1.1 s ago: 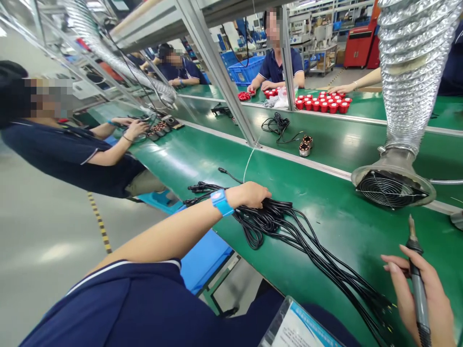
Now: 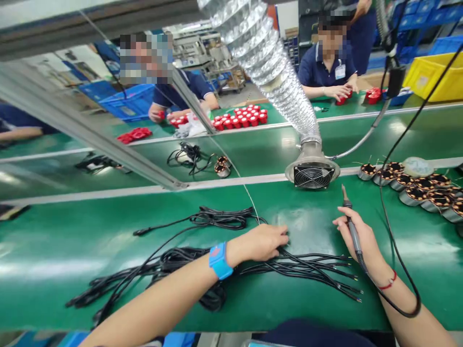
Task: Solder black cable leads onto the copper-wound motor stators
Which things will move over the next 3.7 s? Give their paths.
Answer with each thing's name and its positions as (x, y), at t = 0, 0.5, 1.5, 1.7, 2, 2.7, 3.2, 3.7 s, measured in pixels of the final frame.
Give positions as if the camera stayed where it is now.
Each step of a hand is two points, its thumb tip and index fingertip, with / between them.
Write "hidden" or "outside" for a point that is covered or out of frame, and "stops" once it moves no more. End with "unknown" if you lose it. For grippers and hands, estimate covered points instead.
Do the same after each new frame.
soldering iron: (352, 227) (437, 260) (360, 209) (354, 219) (343, 224) (342, 226) (341, 228) (353, 225)
solder wire: (242, 185) (247, 166) (224, 152) (225, 160) (227, 160) (212, 142) (226, 151) (229, 144)
copper-wound motor stator: (367, 173) (367, 173) (347, 209) (335, 222) (331, 224) (329, 225) (328, 228) (338, 221)
left hand: (275, 253)/(280, 246) (298, 270)/(299, 268) (309, 216)/(311, 225) (312, 214)/(309, 221) (322, 213)/(317, 223) (318, 212)/(315, 221) (323, 213)/(322, 218) (323, 232)/(323, 233)
right hand: (340, 222)/(337, 211) (421, 257)/(407, 235) (350, 212)/(348, 206) (340, 228)/(339, 216) (330, 229)/(329, 215) (330, 233)/(328, 216) (328, 234)/(327, 218) (334, 226)/(343, 208)

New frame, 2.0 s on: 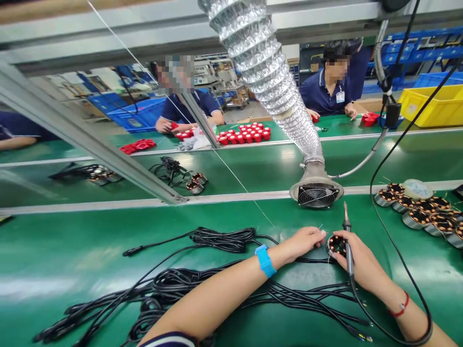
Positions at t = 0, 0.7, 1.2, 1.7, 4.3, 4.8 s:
soldering iron: (349, 246) (347, 248) (347, 250) (358, 247) (373, 244) (372, 241)
solder wire: (235, 178) (222, 161) (234, 168) (237, 162) hidden hidden
copper-wound motor stator: (337, 246) (335, 247) (333, 250) (343, 242) (348, 236) (348, 235)
left hand: (327, 234)/(323, 245) (324, 232)/(320, 243) (328, 234)/(328, 240) (329, 255)/(328, 256) unknown
right hand: (336, 252)/(334, 236) (335, 256)/(333, 237) (334, 257)/(332, 238) (339, 247)/(347, 228) (357, 238)/(358, 223) (357, 240)/(358, 224)

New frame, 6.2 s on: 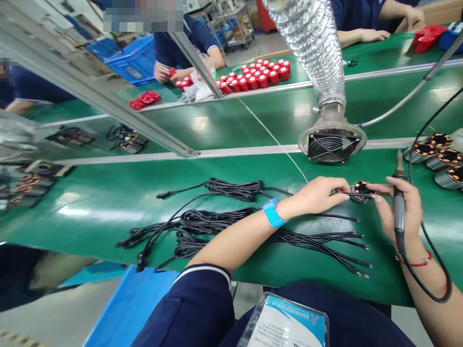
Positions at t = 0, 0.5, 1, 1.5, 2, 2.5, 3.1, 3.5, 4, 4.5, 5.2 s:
soldering iron: (399, 200) (391, 201) (379, 201) (382, 202) (383, 202) (386, 213) (382, 212) (383, 210) (380, 206) (358, 200) (362, 199)
solder wire: (269, 133) (258, 145) (263, 144) (257, 148) (250, 150) (254, 151) (256, 153) (256, 154) (256, 153) (254, 148) (255, 149)
copper-wound motor stator: (361, 192) (361, 192) (361, 192) (361, 192) (361, 192) (361, 192) (361, 192) (361, 192) (361, 192) (348, 198) (349, 197)
left hand: (348, 198)/(348, 199) (347, 202)/(341, 205) (348, 200)/(344, 216) (350, 209)/(343, 211) (336, 196)/(334, 197) (331, 193)/(330, 194) (330, 192)/(329, 193) (330, 192)/(330, 193) (331, 191)/(330, 192) (330, 190)/(328, 191) (334, 194)/(331, 197)
right hand: (372, 197)/(383, 180) (363, 200)/(379, 183) (354, 209)/(366, 186) (358, 208)/(368, 186) (368, 196)/(368, 180) (375, 211)/(372, 201) (372, 213)/(368, 204) (372, 211)/(370, 201) (365, 210)/(370, 191) (345, 201)/(342, 179) (342, 201)/(351, 179)

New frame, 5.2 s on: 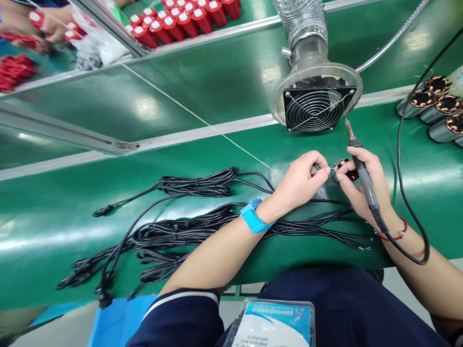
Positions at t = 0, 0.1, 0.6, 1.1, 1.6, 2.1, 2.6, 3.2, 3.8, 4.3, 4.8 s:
soldering iron: (362, 172) (365, 170) (362, 170) (389, 207) (386, 210) (384, 195) (368, 185) (366, 180) (366, 181) (368, 182) (369, 183)
solder wire: (206, 123) (206, 124) (215, 126) (214, 130) (217, 133) (218, 130) (212, 128) (226, 122) (222, 126) (228, 121) (216, 130)
bundled black cable: (198, 183) (199, 183) (203, 184) (208, 182) (211, 183) (211, 183) (206, 183) (201, 187) stops
left hand: (328, 170)/(325, 174) (327, 170)/(323, 174) (324, 172)/(323, 175) (324, 175)/(323, 178) (324, 175)/(324, 177) (323, 174)/(323, 177) (326, 173)/(324, 176) (335, 176)/(334, 182) (332, 176)/(335, 181) (334, 179)/(336, 182) (330, 177)/(335, 181)
right hand: (338, 177)/(348, 149) (340, 178)/(350, 149) (344, 171)/(346, 146) (372, 206)/(378, 202) (367, 207)/(371, 203) (362, 194)/(374, 176) (346, 187)/(352, 161) (341, 182)/(350, 153) (343, 181)/(353, 154) stops

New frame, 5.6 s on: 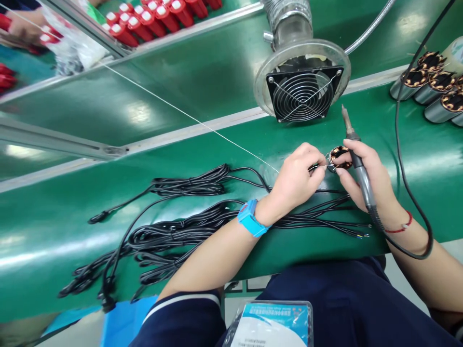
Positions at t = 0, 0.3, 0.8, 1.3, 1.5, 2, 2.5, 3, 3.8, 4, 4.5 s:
soldering iron: (360, 169) (359, 163) (391, 200) (386, 202) (390, 198) (378, 176) (353, 161) (356, 161) (349, 167) (362, 162) (357, 163)
solder wire: (199, 122) (194, 124) (200, 126) (203, 127) (203, 126) (203, 125) (189, 120) (171, 120) (185, 109) (146, 94) (114, 39)
bundled black cable: (191, 183) (190, 182) (193, 182) (195, 182) (194, 182) (194, 182) (189, 183) (193, 180) (189, 186) (177, 191) (185, 183)
copper-wound motor stator: (339, 158) (338, 159) (341, 159) (341, 159) (341, 159) (340, 159) (337, 160) (339, 169) (326, 163) (294, 151) (246, 115)
left hand: (320, 166)/(325, 171) (320, 167)/(324, 172) (320, 168)/(326, 173) (319, 168)/(326, 173) (319, 168)/(326, 172) (320, 168)/(326, 171) (326, 168)/(324, 166) (331, 166)/(324, 168) (322, 162)/(318, 171) (275, 130)/(277, 140) (310, 146)/(308, 145)
right hand: (338, 170)/(341, 141) (339, 163)/(345, 136) (372, 200)/(375, 185) (371, 202)/(374, 193) (373, 197)/(375, 186) (354, 173)/(349, 148) (340, 169)/(331, 145) (337, 174)/(334, 145) (336, 164)/(333, 143) (349, 158)/(350, 135) (343, 158)/(338, 139)

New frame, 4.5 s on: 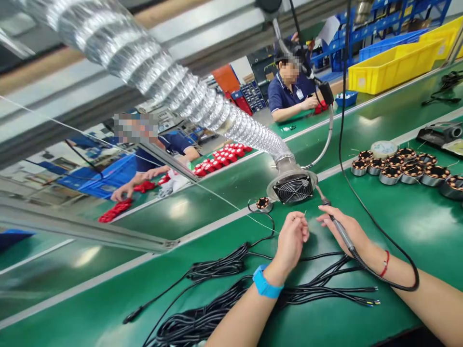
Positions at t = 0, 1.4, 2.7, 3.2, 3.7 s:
soldering iron: (337, 224) (384, 194) (340, 225) (345, 216) (348, 213)
solder wire: (217, 196) (229, 213) (228, 210) (224, 211) (236, 207)
copper-wound motor stator: (359, 167) (370, 195) (325, 231) (331, 221) (334, 218)
left hand: (302, 218)/(302, 217) (314, 230)/(315, 233) (313, 218)/(316, 228) (319, 230)/(322, 236) (331, 254)/(331, 249)
right hand: (327, 222)/(319, 210) (375, 198)/(371, 193) (333, 243)/(324, 220) (335, 230)/(331, 208) (341, 226)/(333, 203)

